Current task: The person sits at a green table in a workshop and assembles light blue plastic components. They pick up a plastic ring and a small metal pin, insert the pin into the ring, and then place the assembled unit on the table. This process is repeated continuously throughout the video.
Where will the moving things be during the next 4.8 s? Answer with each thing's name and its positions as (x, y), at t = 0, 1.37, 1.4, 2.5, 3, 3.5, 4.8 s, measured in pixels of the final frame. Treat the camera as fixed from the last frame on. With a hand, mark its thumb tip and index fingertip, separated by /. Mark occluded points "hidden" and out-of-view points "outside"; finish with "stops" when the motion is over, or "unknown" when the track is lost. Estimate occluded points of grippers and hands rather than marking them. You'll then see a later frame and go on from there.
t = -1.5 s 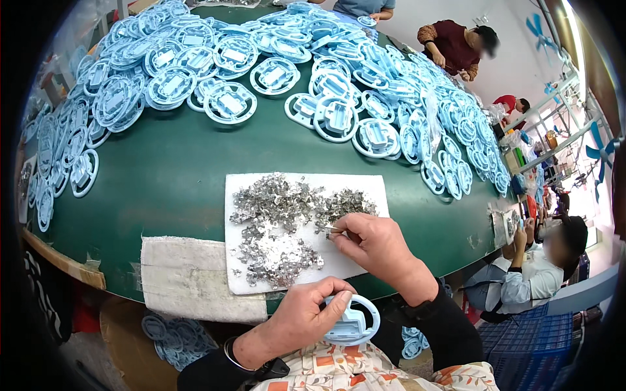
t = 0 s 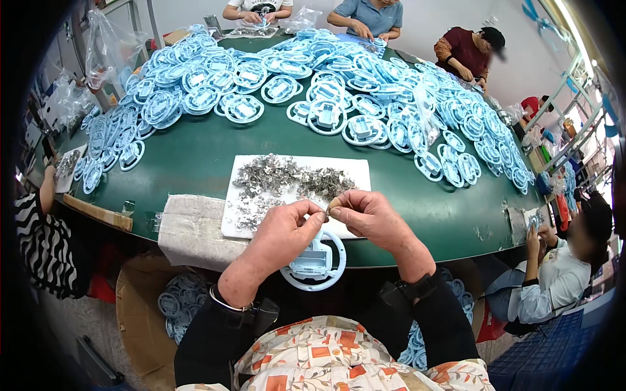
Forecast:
light blue plastic ring: (313, 260) (336, 255) (337, 256) (318, 245) (325, 260) (316, 292) (328, 272)
thin metal tweezers: hidden (365, 242) (366, 243) (374, 244) (367, 231) (303, 232) (348, 225)
small metal pin: (326, 214) (350, 240) (352, 240) hidden hidden hidden hidden
left hand: (322, 217)/(320, 221) (340, 247)/(330, 231) (339, 246)/(330, 230) (316, 231)/(345, 233) (326, 245)/(348, 246) (309, 280)/(318, 263) (324, 243)/(327, 243)
right hand: (333, 210)/(332, 215) (357, 248)/(365, 240) (357, 248)/(365, 240) (354, 244)/(354, 233) (344, 246)/(352, 245) (309, 235)/(306, 227) (336, 235)/(338, 238)

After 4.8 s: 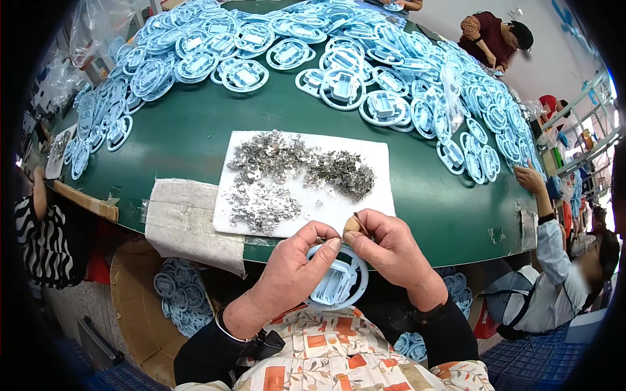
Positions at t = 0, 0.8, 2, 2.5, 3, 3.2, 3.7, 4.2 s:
thin metal tweezers: (362, 225) (331, 258) (347, 253) hidden hidden hidden hidden (365, 242)
small metal pin: (322, 240) (318, 258) (330, 251) hidden hidden hidden hidden hidden
left hand: (333, 245)/(336, 242) (316, 237)/(326, 232) (320, 235)/(331, 232) (318, 235)/(330, 232) (318, 236)/(330, 232) (318, 237)/(331, 232) (316, 236)/(328, 233) (323, 243)/(339, 232)
right hand: (348, 237)/(349, 239) (338, 257)/(345, 250) (340, 252)/(346, 246) (351, 272)/(346, 254) (371, 267)/(353, 248) (372, 269)/(352, 246) (363, 279)/(358, 265) (365, 253)/(359, 247)

